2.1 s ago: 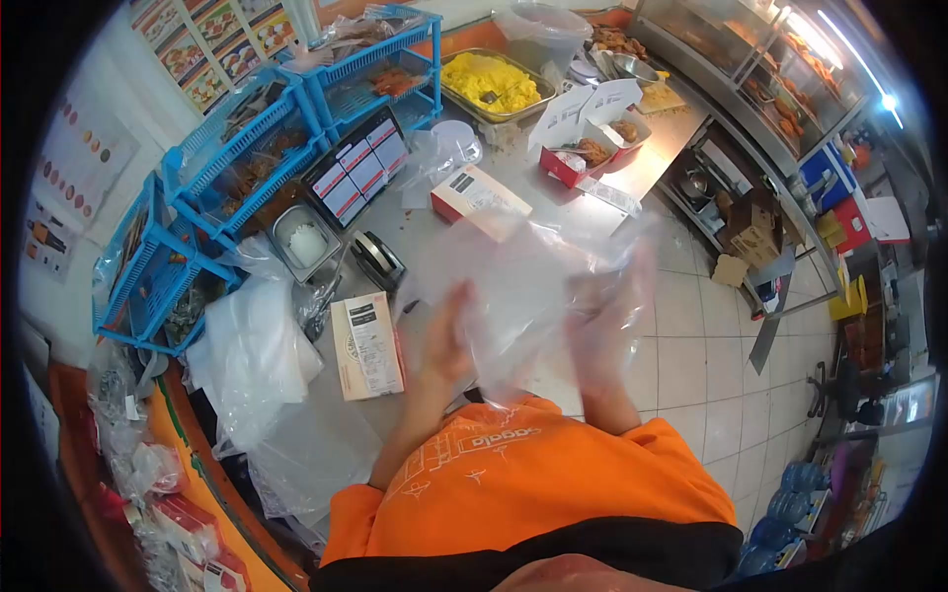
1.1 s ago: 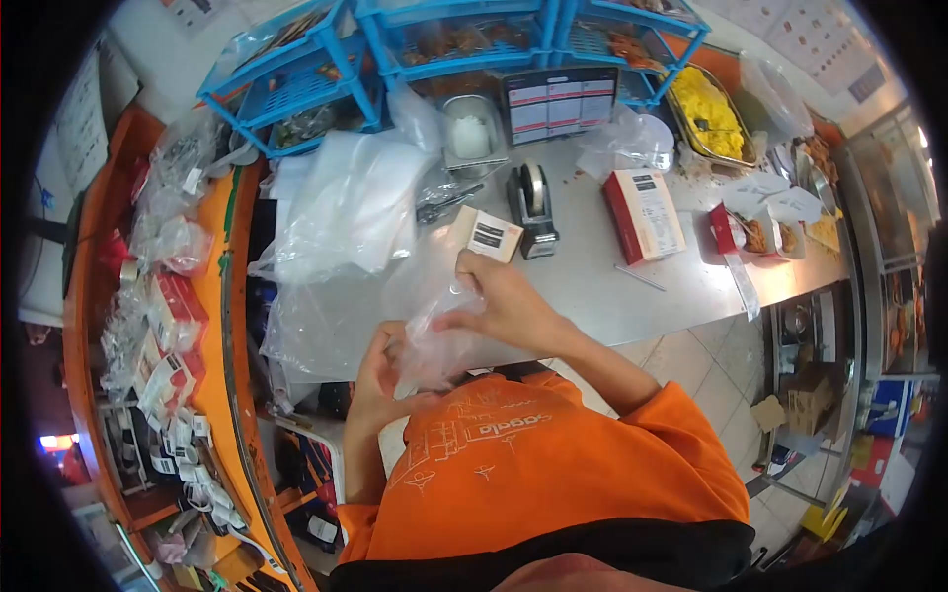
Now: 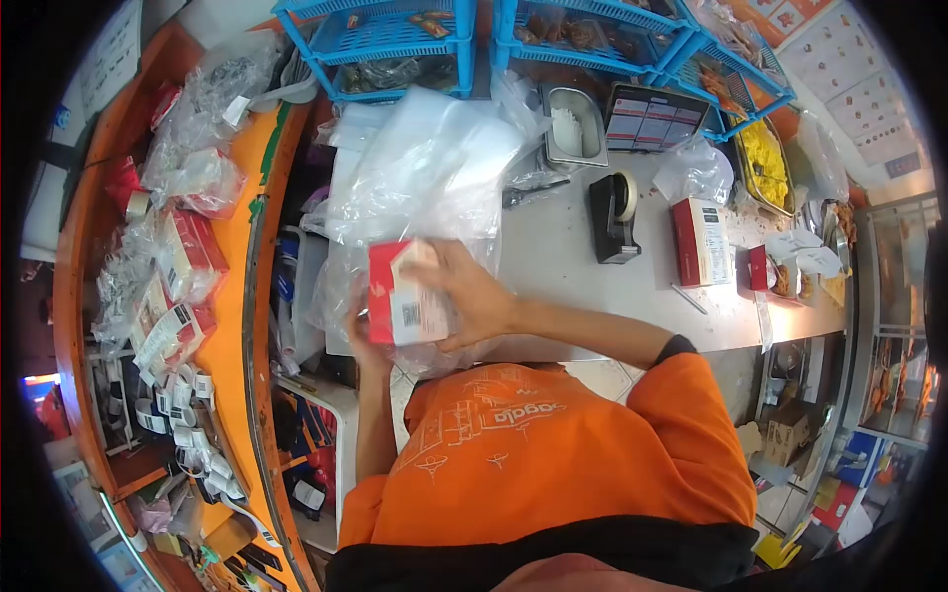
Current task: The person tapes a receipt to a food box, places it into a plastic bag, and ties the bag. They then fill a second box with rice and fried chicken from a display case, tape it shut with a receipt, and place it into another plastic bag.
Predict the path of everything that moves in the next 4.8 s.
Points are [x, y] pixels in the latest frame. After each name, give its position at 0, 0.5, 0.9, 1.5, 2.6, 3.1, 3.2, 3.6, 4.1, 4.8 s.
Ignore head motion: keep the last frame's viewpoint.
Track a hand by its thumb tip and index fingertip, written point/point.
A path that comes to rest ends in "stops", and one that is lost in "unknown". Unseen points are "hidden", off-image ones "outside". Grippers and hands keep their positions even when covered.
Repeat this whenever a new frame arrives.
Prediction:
clear plastic bag: [415, 318] [431, 273] [522, 251] [496, 279] [602, 273] [610, 246] [612, 252] [618, 237] [626, 261] [620, 279]
red and cream food box with receipt: [407, 292] [466, 279] [519, 266] [521, 278] [532, 288] [558, 277] [561, 271] [571, 266] [565, 269] [574, 266]
left hand: [359, 306]/[355, 279] [334, 357]/[339, 305] [400, 330]/[377, 225] [392, 294]/[377, 277] [453, 282]/[427, 256] [567, 285]/[574, 243] [564, 262]/[571, 241] [573, 290]/[572, 245] [564, 291]/[565, 261] [533, 281]/[527, 263]
right hand: [434, 332]/[400, 256] [550, 309]/[545, 279] [503, 103]/[512, 97] [446, 276]/[441, 266] [645, 288]/[605, 243] [589, 190]/[572, 181] [571, 144]/[565, 141] [612, 122]/[612, 120] [642, 161]/[641, 150] [551, 286]/[561, 274]

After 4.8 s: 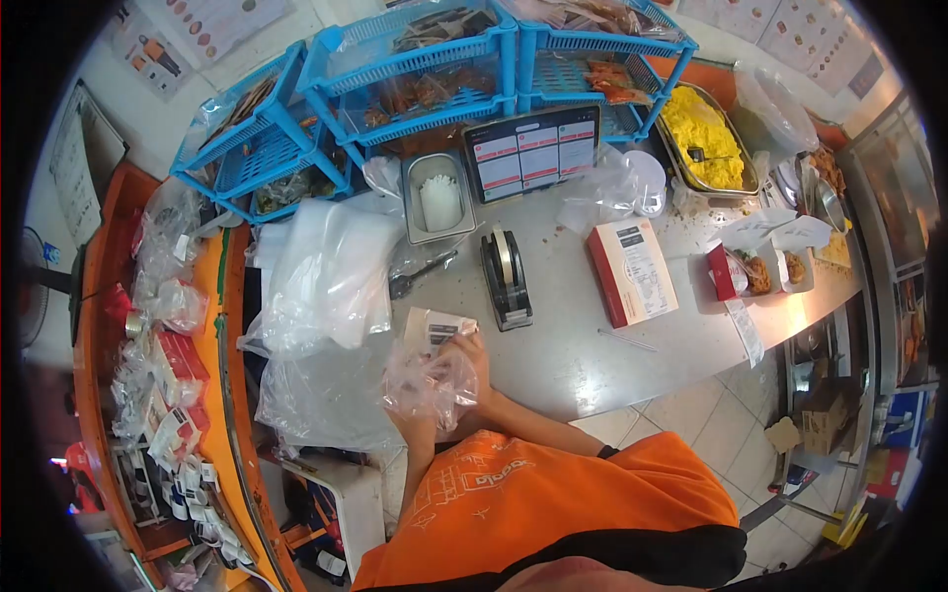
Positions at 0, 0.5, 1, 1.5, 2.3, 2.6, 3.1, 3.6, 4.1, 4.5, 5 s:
clear plastic bag: [430, 377] [418, 367] [410, 380] [417, 389] [211, 421] [211, 437] [204, 462] [192, 454] stops
red and cream food box with receipt: [437, 352] [437, 352] [438, 363] [434, 361] [226, 412] [222, 425] [213, 452] [199, 449] stops
clear plastic bag: hidden hidden hidden hidden hidden [285, 280] [313, 267] [173, 293] [321, 384] [468, 330] [484, 375]
left hand: [413, 370]/[402, 355] [409, 374]/[403, 362] [409, 358]/[415, 346] [412, 371]/[411, 352] [193, 443]/[179, 438] [228, 441]/[203, 444] [231, 471]/[226, 484] [202, 341]/[150, 283] [190, 371]/[220, 354] [461, 382]/[438, 379] [462, 408]/[452, 389]
right hand: [429, 374]/[436, 360] [447, 380]/[442, 378] [429, 366]/[443, 337] [432, 361]/[430, 350] [372, 315]/[371, 304] [311, 279]/[309, 278] [326, 293]/[323, 292] [166, 228]/[175, 235] [486, 398]/[462, 385] [474, 375]/[470, 377] [610, 293]/[661, 225]

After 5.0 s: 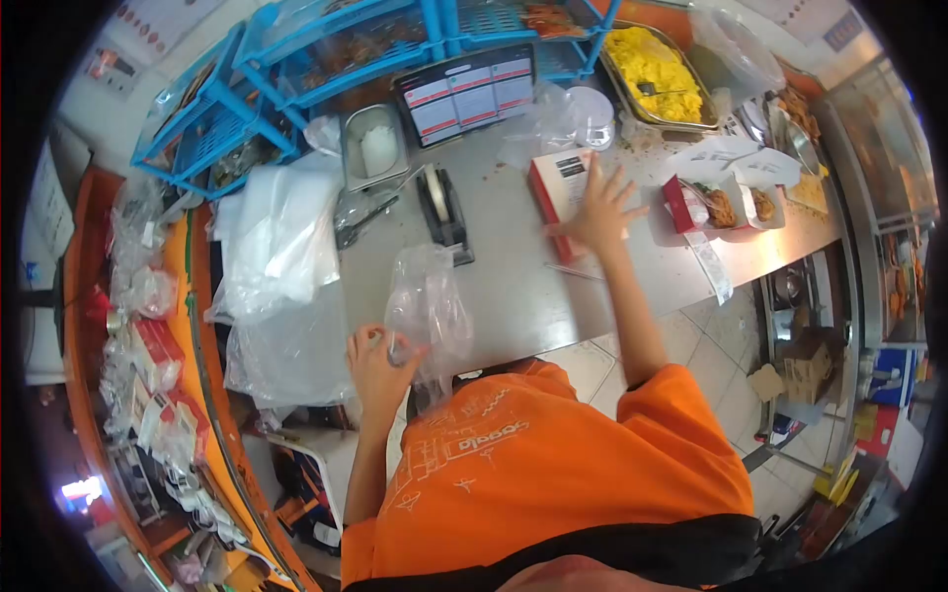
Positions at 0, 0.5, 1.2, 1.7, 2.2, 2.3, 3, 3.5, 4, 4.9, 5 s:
clear plastic bag: [427, 314] [392, 343] [282, 323] [312, 344] [357, 341] [369, 328] [407, 335] [374, 314] [368, 328] [348, 349] [349, 346]
red and cream food box with receipt: [570, 200] [355, 305] [318, 332] [322, 320] [371, 330] [389, 321] [404, 334] [407, 324] [397, 330] [386, 312] [385, 312]
left hand: [408, 350]/[395, 330] [323, 352]/[320, 330] [244, 367]/[238, 322] [243, 377]/[215, 315] [337, 333]/[307, 306] [349, 348]/[343, 319] [419, 322]/[409, 290] [399, 323]/[408, 301] [376, 313]/[376, 321] [354, 332]/[349, 338] [371, 329]/[360, 329]
right hand: [553, 224]/[601, 152] [365, 362]/[359, 262] [317, 140]/[316, 130] [312, 370]/[315, 368] [401, 343]/[390, 322] [446, 322]/[380, 281] [441, 142]/[442, 132] [390, 142]/[385, 139] [366, 135]/[358, 137] [377, 336]/[384, 330] [381, 337]/[387, 330]

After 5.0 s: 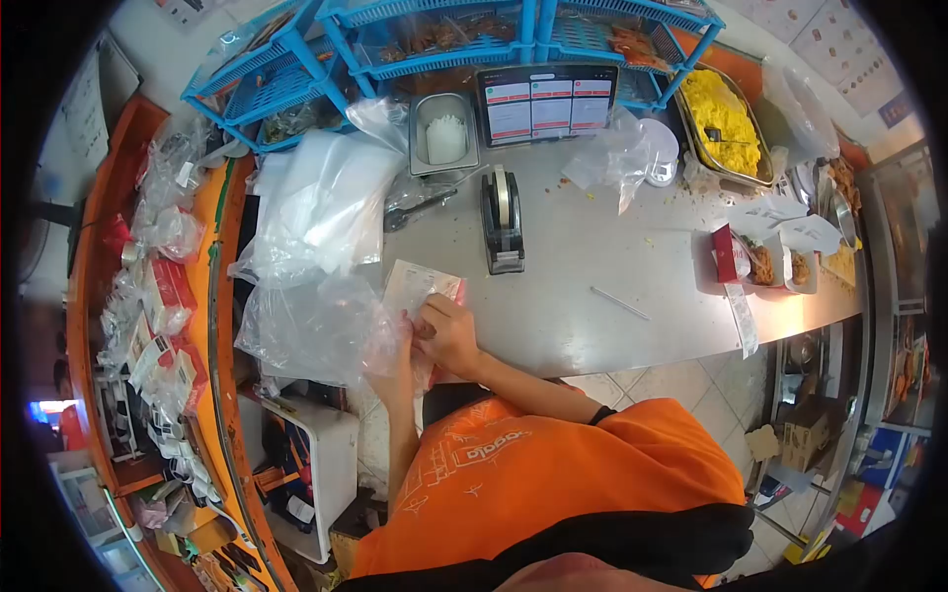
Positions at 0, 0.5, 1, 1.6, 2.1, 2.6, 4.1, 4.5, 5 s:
clear plastic bag: [382, 333] [396, 330] [387, 329] [393, 317] [168, 370] [167, 373] hidden hidden hidden
red and cream food box with receipt: [424, 305] [426, 324] [419, 328] [417, 357] [188, 392] [188, 368] hidden hidden hidden
long paper receipt: [742, 318] [742, 318] [742, 318] hidden hidden hidden [608, 295] [605, 290] [613, 289]
thin pen: [621, 303] [621, 303] [621, 303] [621, 303] [621, 303] [621, 303] [732, 282] [642, 296] [636, 295]
red and cream box of rice and chicken: [744, 259] [744, 259] [744, 259] [744, 259] [744, 259] [744, 259] [742, 255] [715, 255] [715, 255]
left hand: [411, 320]/[398, 318] [408, 317]/[404, 311] [407, 319]/[406, 313] [395, 332]/[380, 319] [180, 477]/[167, 482] [191, 383]/[175, 371] [610, 323]/[603, 280] stops
right hand: [417, 329]/[425, 324] [419, 320]/[428, 300] [417, 321]/[415, 299] [424, 320]/[422, 304] [178, 362]/[181, 344] [216, 358]/[213, 353] [724, 263]/[730, 259] [623, 295]/[618, 289] [615, 294]/[614, 289]

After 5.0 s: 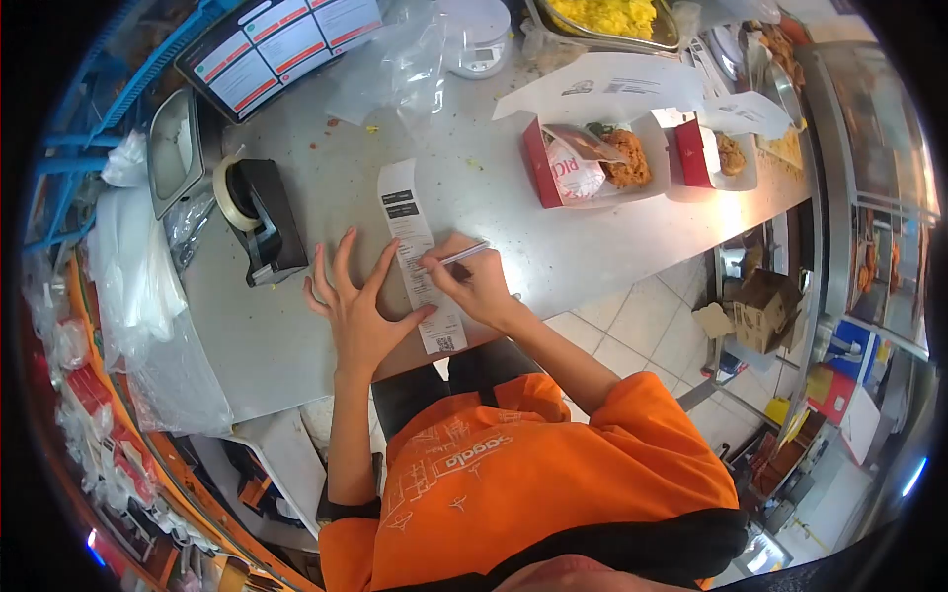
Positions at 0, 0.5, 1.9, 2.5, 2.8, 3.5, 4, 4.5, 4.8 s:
long paper receipt: [419, 259] [411, 259] [414, 258] [395, 250] stops
thin pen: [459, 255] [460, 270] [490, 282] hidden hidden [401, 280] stops
red and cream box of rice and chicken: [592, 160] [592, 160] [592, 160] [555, 188] [552, 193] [552, 192] [549, 196] [364, 332] [222, 349]
left hand: [432, 304]/[399, 243] [423, 311]/[404, 250] [426, 327]/[412, 249] [461, 150]/[466, 108] [457, 193]/[470, 164] [508, 189]/[472, 153] [541, 243]/[573, 199] [355, 382]/[346, 360] [247, 388]/[209, 370]
right hand: [428, 260]/[427, 253] [430, 267]/[421, 262] [448, 289]/[455, 281] [650, 164]/[679, 135] [661, 192]/[673, 176] [628, 215]/[615, 194] [593, 242]/[593, 200] [450, 284]/[440, 246] [256, 271]/[263, 264]

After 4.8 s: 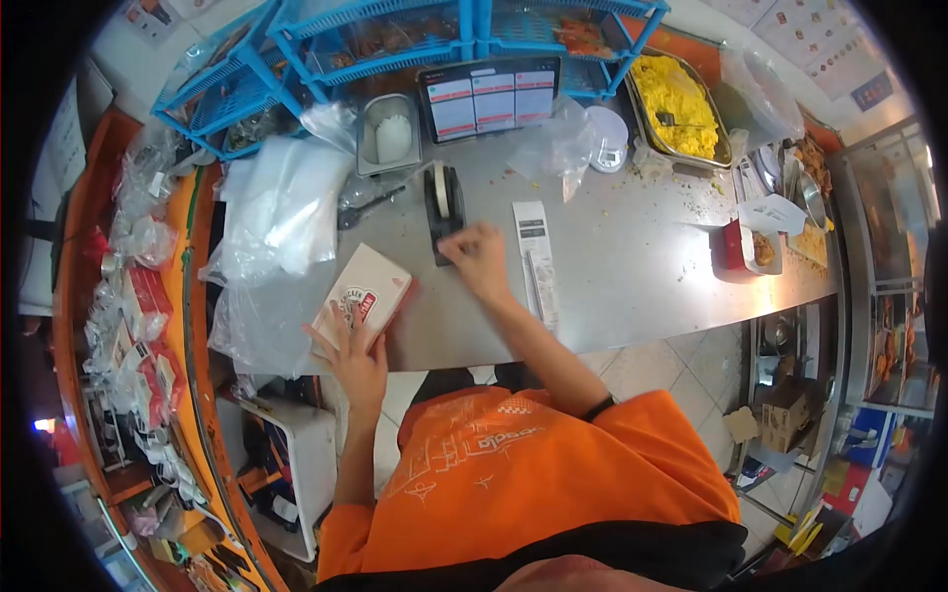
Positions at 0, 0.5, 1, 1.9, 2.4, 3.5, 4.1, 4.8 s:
red and cream box of chicken: [752, 247] [752, 247] [752, 247] [752, 247] [752, 247] [628, 262] [629, 266] [621, 252]
left hand: [378, 336]/[356, 304] [382, 320]/[359, 289] [377, 318]/[354, 286] [377, 313]/[360, 283] [393, 335]/[365, 316] [610, 236]/[621, 212] [637, 252]/[609, 237] [655, 274]/[674, 245]
right hand: [446, 242]/[450, 241] [463, 263]/[470, 260] [408, 300]/[411, 297] [463, 272]/[467, 273] [434, 267]/[437, 286] [715, 271]/[740, 253] [709, 273]/[720, 263] [685, 272]/[701, 233]

